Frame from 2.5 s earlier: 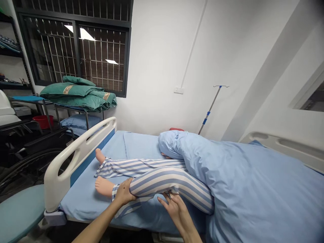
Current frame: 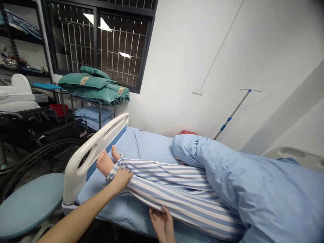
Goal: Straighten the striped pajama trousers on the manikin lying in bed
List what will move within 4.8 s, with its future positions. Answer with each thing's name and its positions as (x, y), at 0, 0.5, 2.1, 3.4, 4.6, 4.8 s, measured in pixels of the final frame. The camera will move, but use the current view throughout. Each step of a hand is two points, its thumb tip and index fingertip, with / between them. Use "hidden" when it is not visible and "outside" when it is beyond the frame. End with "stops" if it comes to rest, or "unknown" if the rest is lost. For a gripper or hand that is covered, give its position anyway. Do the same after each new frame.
manikin leg in striped pajama trousers: (161, 198) (161, 203) (152, 202) (160, 204) (160, 200) (158, 200)
left hand: (126, 182)/(133, 174) (120, 197)/(129, 185) (99, 195)/(98, 198) (98, 188)/(97, 190) (125, 181)/(124, 185) (125, 180)/(125, 183)

